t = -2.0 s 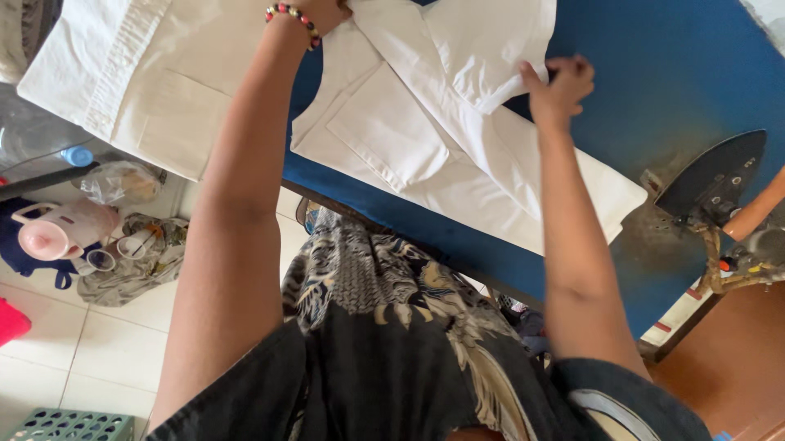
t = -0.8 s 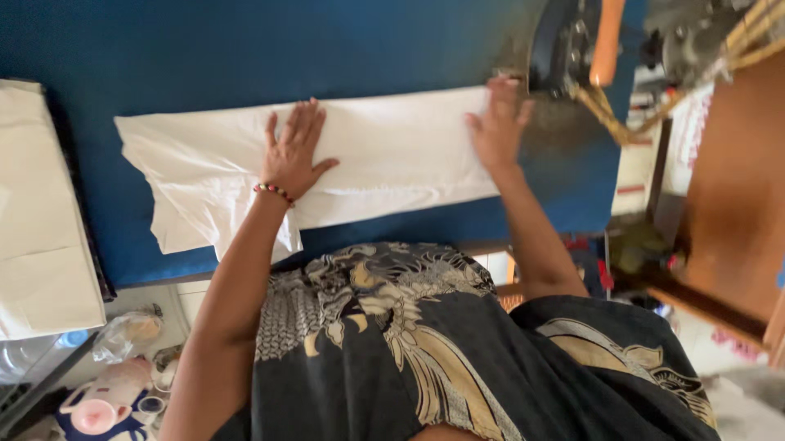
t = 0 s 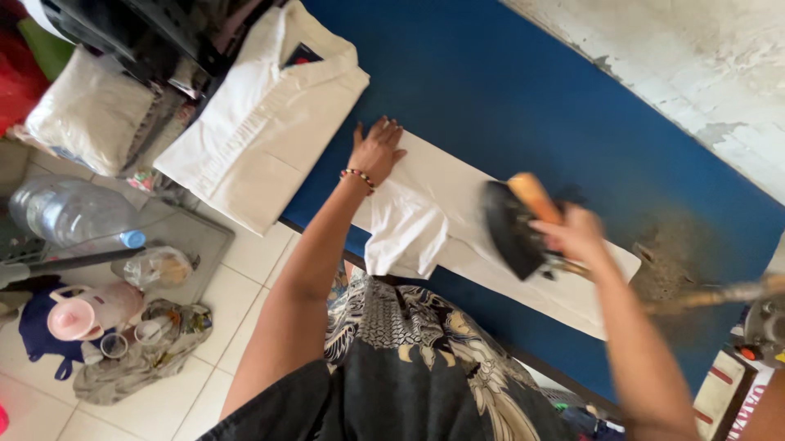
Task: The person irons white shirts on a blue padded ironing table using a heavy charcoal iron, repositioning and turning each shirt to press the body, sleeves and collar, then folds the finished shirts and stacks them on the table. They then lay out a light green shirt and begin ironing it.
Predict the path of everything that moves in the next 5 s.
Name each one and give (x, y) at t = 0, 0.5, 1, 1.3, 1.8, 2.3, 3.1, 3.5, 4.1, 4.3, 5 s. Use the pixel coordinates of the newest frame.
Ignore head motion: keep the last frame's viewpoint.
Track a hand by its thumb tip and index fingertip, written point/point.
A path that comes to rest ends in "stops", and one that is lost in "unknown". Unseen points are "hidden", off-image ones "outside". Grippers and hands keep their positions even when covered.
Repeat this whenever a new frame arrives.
white short-sleeved shirt: (466, 227) (479, 224) (478, 229) (483, 230) (501, 235) (488, 229) (487, 226) (487, 226) (487, 226) (487, 226) (478, 238)
black iron with wooden handle: (521, 227) (532, 262) (661, 314) (676, 317) (676, 317) (676, 317) (679, 307) (439, 220) (450, 214) (545, 247) (685, 321)
left hand: (405, 150)/(401, 123) (354, 227)/(354, 223) (348, 238)/(336, 241) (338, 251)/(350, 235) (392, 184)/(386, 176) (419, 206)/(420, 172) (385, 206)/(368, 169) (357, 208)/(340, 174) (404, 175)/(387, 133) (390, 158)/(375, 120) (503, 210)/(504, 202)
right hand: (531, 226)/(546, 217) (545, 266)/(553, 257) (674, 306)/(680, 310) (600, 271)/(626, 250) (471, 204)/(471, 200) (421, 211)/(433, 183) (706, 284)/(705, 293) (457, 236)/(475, 205) (474, 222)/(485, 208) (563, 257)/(570, 255) (612, 273)/(626, 260)

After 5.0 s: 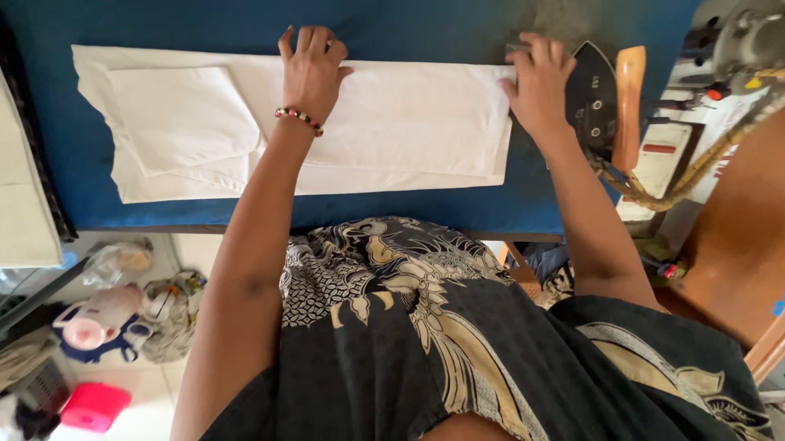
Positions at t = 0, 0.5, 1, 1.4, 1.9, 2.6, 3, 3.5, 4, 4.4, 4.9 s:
white short-sleeved shirt: (319, 126) (297, 129) (321, 114) (314, 113) (311, 118) (212, 125) (243, 124) (270, 134) (259, 131) (256, 132) (265, 131)
black iron with wooden handle: (601, 108) (601, 108) (446, 116) (401, 122) (572, 126) (554, 132) stops
left hand: (347, 67)/(341, 56) (400, 157)/(401, 115) (278, 73)/(251, 22) (214, 65)/(164, 23) (327, 144)/(316, 91) (104, 99)/(158, 83) (178, 118)/(165, 99) (212, 173)/(177, 141) (188, 121)/(162, 112) (167, 106)/(146, 100) (253, 188)/(262, 187)
right hand: (506, 84)/(514, 61) (590, 135)/(665, 102) (463, 125)/(478, 126) (426, 119)/(438, 103) (573, 106)/(626, 74) (285, 88)/(263, 56) (341, 64)/(343, 48) (363, 143)/(392, 122) (288, 77)/(280, 67) (175, 52)/(182, 57) (166, 72)/(173, 67)

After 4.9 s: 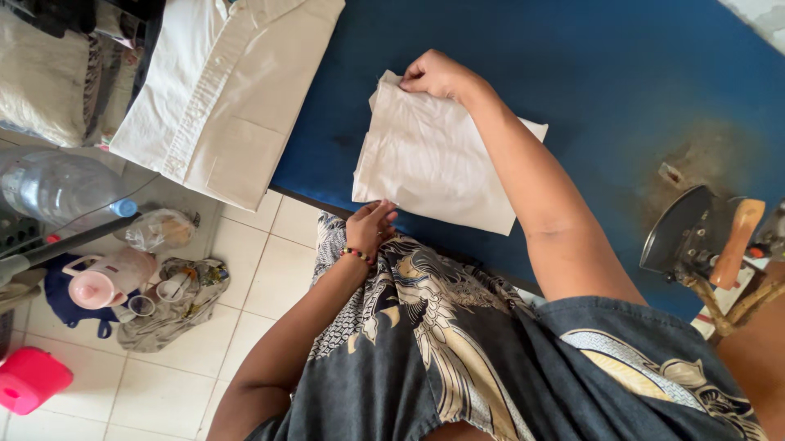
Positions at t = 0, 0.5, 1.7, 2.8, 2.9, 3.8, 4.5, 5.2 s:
white short-sleeved shirt: (435, 159) (436, 157) (443, 150) (443, 147) (437, 146) (443, 149) (445, 135) (449, 139)
black iron with wooden handle: (695, 239) (695, 239) (657, 216) (561, 153) (535, 156) (499, 174) (500, 217) (670, 205)
left hand: (385, 202)/(387, 204) (376, 195)/(372, 206) (364, 143)/(339, 116) (357, 186)/(346, 180) (353, 189)/(345, 179) (377, 181)/(381, 141) (358, 163)/(364, 126) (418, 144)/(430, 124)
right hand: (392, 86)/(393, 84) (392, 77)/(397, 78) (671, 211)/(670, 217) (578, 154)/(589, 143) (554, 158)/(568, 145) (519, 173)/(536, 157) (506, 211)/(515, 183) (507, 157)/(509, 156)

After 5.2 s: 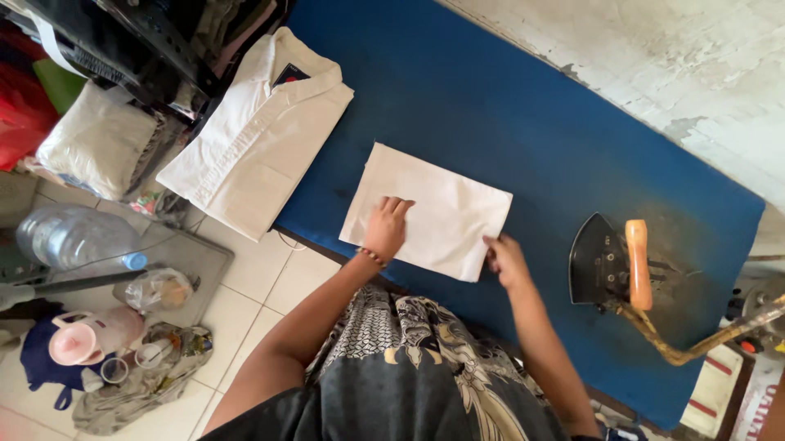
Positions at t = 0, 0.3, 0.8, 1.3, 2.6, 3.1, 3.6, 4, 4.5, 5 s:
white short-sleeved shirt: (429, 211) (465, 176) (478, 209) (479, 208) (479, 191) (479, 191) (479, 191) (479, 191) (470, 211) (465, 201)
black iron with wooden handle: (610, 261) (610, 261) (610, 261) (598, 253) (443, 224) (502, 233) (448, 226) (480, 266) (550, 187) (477, 266)
left hand: (405, 216)/(415, 201) (431, 125)/(446, 151) (425, 199)/(423, 181) (446, 148)/(445, 135) (309, 95)/(296, 64) unknown
right hand: (482, 232)/(485, 233) (492, 195)/(507, 194) (499, 302)/(509, 281) (614, 267)/(612, 278) (458, 240)/(471, 231) (519, 248)/(529, 243) (452, 251)/(468, 240) (489, 291)/(506, 282) (556, 174)/(567, 171) (483, 276)/(479, 258)

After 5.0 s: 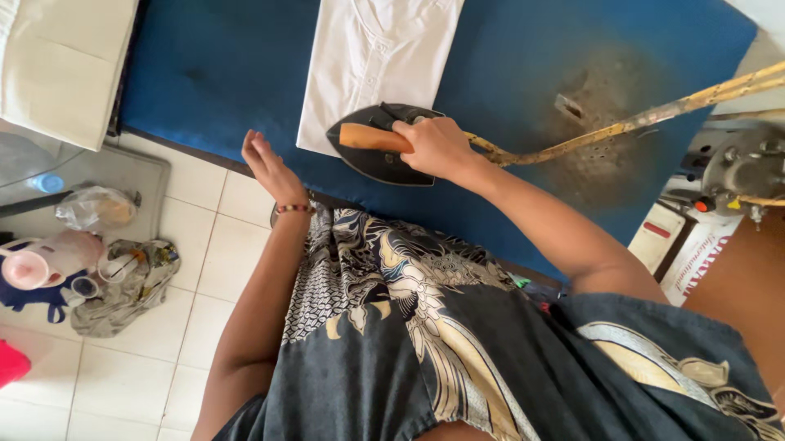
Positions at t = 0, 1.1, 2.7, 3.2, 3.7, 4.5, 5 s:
white short-sleeved shirt: (374, 61) (260, 105) hidden hidden hidden outside outside
black iron with wooden handle: (383, 143) (544, 154) stops
light green shirt: hidden hidden hidden hidden (660, 406) (391, 76) (397, 14)
plaid garment with orange trim: hidden hidden hidden hidden (628, 419) outside outside
brown garment with white stripes: hidden hidden (503, 436) (475, 428) (555, 422) outside (317, 62)
left hand: (257, 141)/(256, 132) (198, 154)/(193, 114) unknown
right hand: (404, 154)/(399, 134) (366, 23)/(362, 4) (498, 430)/outside (480, 424)/(501, 438) outside (392, 128)/(397, 94) unknown

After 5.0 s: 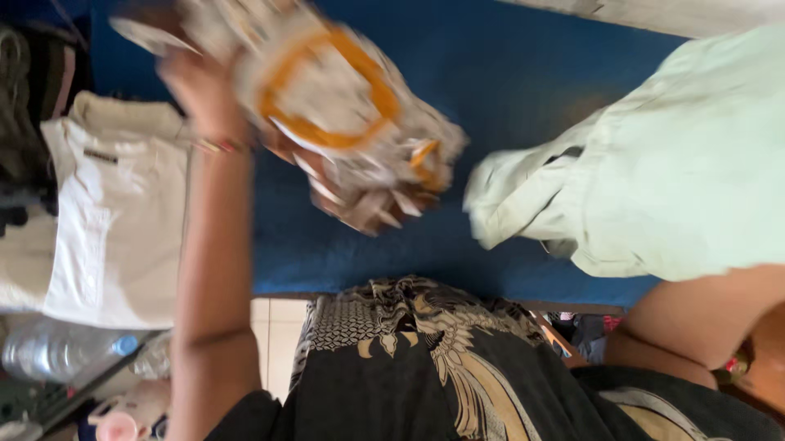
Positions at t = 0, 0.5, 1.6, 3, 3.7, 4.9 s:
light green shirt: (412, 147) (415, 83) (415, 190) (374, 184) (349, 244) (348, 235)
plaid garment with orange trim: (331, 92) (245, 43) stops
brown garment with white stripes: (350, 196) (224, 62) stops
left hand: (237, 53)/(196, 45) (411, 166)/(395, 94) (420, 234)/(412, 201) (348, 224)/(357, 208) (395, 281)/(396, 262) (404, 274)/(406, 262)

